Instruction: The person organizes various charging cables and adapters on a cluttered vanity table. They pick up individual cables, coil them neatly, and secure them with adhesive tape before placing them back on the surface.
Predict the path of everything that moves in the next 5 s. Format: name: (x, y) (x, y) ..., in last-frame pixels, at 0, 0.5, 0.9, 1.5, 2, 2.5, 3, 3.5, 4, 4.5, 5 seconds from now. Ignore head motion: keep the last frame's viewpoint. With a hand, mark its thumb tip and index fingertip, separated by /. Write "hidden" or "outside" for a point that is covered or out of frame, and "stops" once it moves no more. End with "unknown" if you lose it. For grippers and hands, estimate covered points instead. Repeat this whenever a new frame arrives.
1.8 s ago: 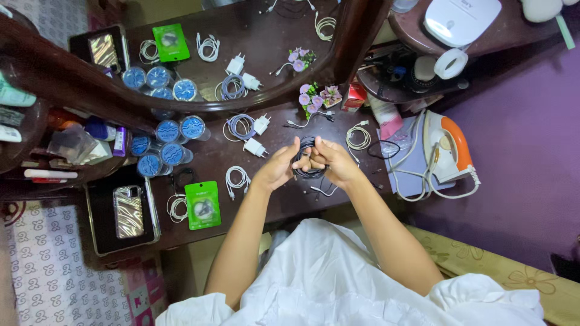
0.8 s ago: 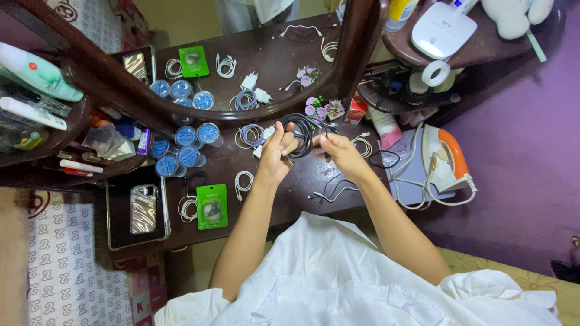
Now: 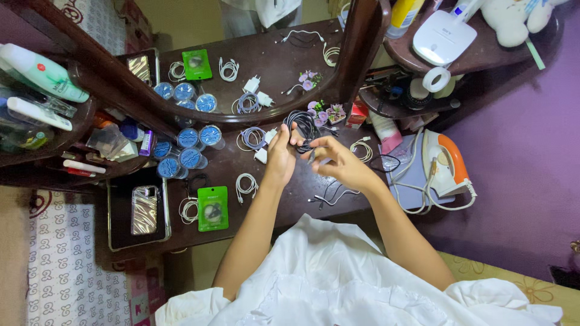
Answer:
coiled black cable: (300, 131) (304, 136) (315, 146) (315, 146) (304, 130) (302, 139) (311, 142) (287, 133) (276, 145) (274, 148) (282, 154)
loose black cable: hidden hidden hidden hidden hidden hidden hidden (325, 137) (314, 140) (312, 156) (294, 150)
left hand: (282, 125)/(296, 127) (292, 134)/(303, 135) (299, 133)/(310, 146) (315, 136)/(319, 141) (282, 110)/(293, 121) (286, 123)/(297, 135) (290, 121)/(315, 137) (270, 117)/(279, 119) (256, 123)/(269, 141) (256, 126)/(260, 147) (274, 128)/(270, 148)
right hand: (314, 168)/(311, 147) (307, 154)/(313, 149) (319, 133)/(314, 123) (319, 131)/(320, 143) (318, 140)/(311, 135) (333, 114)/(329, 121) (334, 112)/(326, 114) (366, 113)/(362, 119) (343, 130)/(350, 131) (324, 143)/(321, 148) (299, 139)/(293, 138)

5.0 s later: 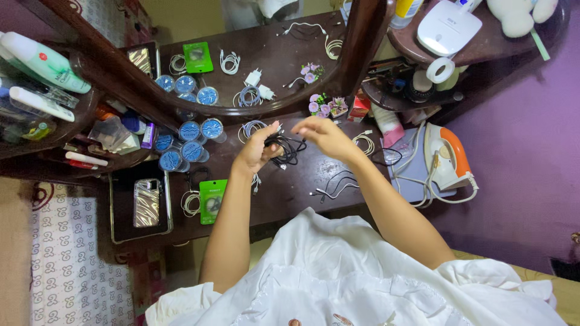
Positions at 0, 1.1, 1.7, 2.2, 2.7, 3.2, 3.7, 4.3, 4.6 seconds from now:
coiled black cable: (284, 149) (289, 138) (259, 152) (238, 161) (275, 144) (273, 145) (258, 141) stops
loose black cable: (295, 145) (312, 125) (350, 81) (371, 92) (306, 131) (302, 159) (300, 129) (304, 161) (304, 161)
left hand: (276, 122)/(272, 143) (291, 133)/(294, 127) (252, 144)/(259, 143) (230, 158)/(235, 156) (269, 137)/(278, 136) (262, 132)/(278, 138) (246, 131)/(258, 133) (246, 127)/(260, 130) (246, 126)/(264, 126)
right hand: (300, 134)/(295, 132) (326, 100)/(325, 108) (383, 65)/(379, 72) (405, 51)/(402, 58) (292, 142)/(295, 117) (290, 133)/(297, 143) (302, 128)/(304, 135) (272, 154)/(279, 140) (270, 154)/(273, 151)

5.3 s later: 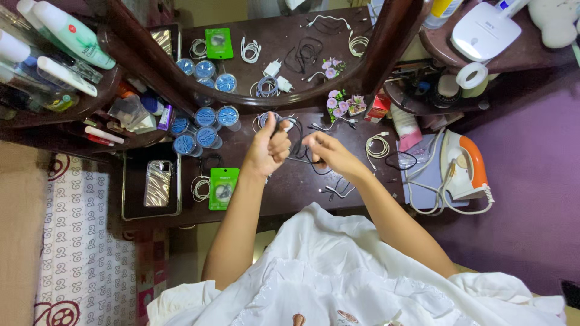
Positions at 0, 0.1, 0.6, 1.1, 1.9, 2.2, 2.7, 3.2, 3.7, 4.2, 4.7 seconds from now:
coiled black cable: (288, 136) (292, 137) (301, 142) (300, 140) (314, 146) (317, 149) (318, 142) (327, 150) (357, 138) (413, 123) (431, 76)
roll of clear adhesive tape: (471, 75) (471, 75) (471, 75) (471, 75) (471, 75) (471, 75) (471, 75) (471, 75) (471, 75) (471, 75) (463, 84)
left hand: (266, 112)/(285, 125) (274, 117)/(300, 125) (295, 127)/(308, 142) (280, 120)/(288, 131) (282, 113)/(302, 140) (318, 126)/(315, 133) (304, 118)/(301, 133) (335, 125)/(333, 135) (351, 126)/(348, 139) (409, 107)/(408, 124) (452, 84)/(441, 62)
right hand: (311, 146)/(306, 147) (303, 145)/(308, 153) (316, 138)/(320, 139) (328, 147)/(321, 133) (326, 134)/(319, 131) (324, 137)/(319, 141) (331, 134)/(326, 143) (337, 130)/(334, 144) (358, 128)/(359, 141) (427, 112)/(429, 117) (475, 69)/(476, 74)

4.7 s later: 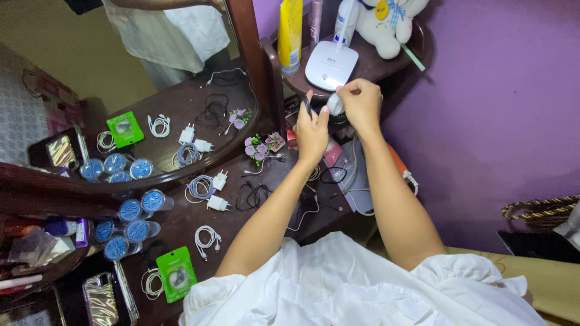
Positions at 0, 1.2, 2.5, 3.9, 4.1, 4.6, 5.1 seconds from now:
coiled black cable: (307, 106) (288, 127) (265, 164) (259, 171) (261, 171) (267, 171) (268, 172)
roll of clear adhesive tape: (336, 103) (312, 143) (281, 190) (266, 180) (266, 181) (268, 178) (263, 173)
left hand: (325, 108)/(311, 92) (275, 134)/(282, 146) (269, 185)/(261, 158) (255, 173)/(256, 170) (254, 171)/(255, 169) (260, 171)/(261, 177) (265, 179)/(264, 181)
right hand: (339, 88)/(343, 91) (310, 129)/(309, 130) (273, 175)/(281, 178) (269, 182)/(268, 182) (268, 180)/(274, 186) (271, 182)/(276, 183) (270, 178)/(270, 181)

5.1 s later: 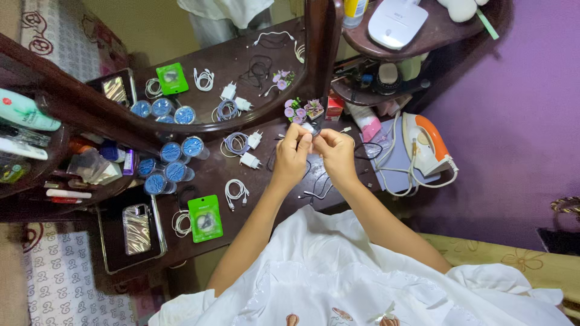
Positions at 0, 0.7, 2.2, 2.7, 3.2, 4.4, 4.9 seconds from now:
coiled black cable: (314, 129) (309, 131) (298, 139) (301, 155) (302, 165) (289, 149) (287, 149)
roll of clear adhesive tape: (308, 129) (305, 127) (307, 129) (311, 142) (314, 157) (299, 149) (298, 151)
left hand: (310, 134)/(308, 137) (305, 140)/(303, 134) (303, 141)/(299, 141) (299, 141)/(308, 149) (308, 161)/(313, 167) (290, 149)/(291, 152) (289, 151)/(291, 154)
right hand: (313, 137)/(312, 140) (312, 142)/(316, 139) (312, 135)/(309, 133) (320, 139)/(318, 146) (320, 153)/(319, 161) (337, 166)/(335, 165) (327, 168)/(329, 164)

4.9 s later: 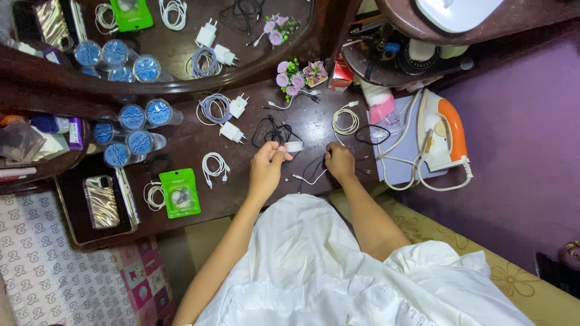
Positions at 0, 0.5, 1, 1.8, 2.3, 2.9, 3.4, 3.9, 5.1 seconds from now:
roll of clear adhesive tape: (294, 147) (290, 146) (291, 143) (294, 144) (300, 156) (293, 162) (295, 164) (299, 160) (299, 159)
left hand: (282, 148)/(284, 150) (281, 150)/(284, 147) (288, 148)/(280, 145) (288, 149)/(279, 147) (293, 150)/(289, 142) (290, 157)/(284, 147) stops
right hand: (328, 153)/(330, 149) (325, 144)/(327, 142) (305, 147)/(304, 146) (305, 147)/(305, 147) (310, 154)/(310, 154) (302, 170)/(303, 167) (299, 171)/(301, 166) (325, 143)/(326, 142) (295, 164)/(289, 157)

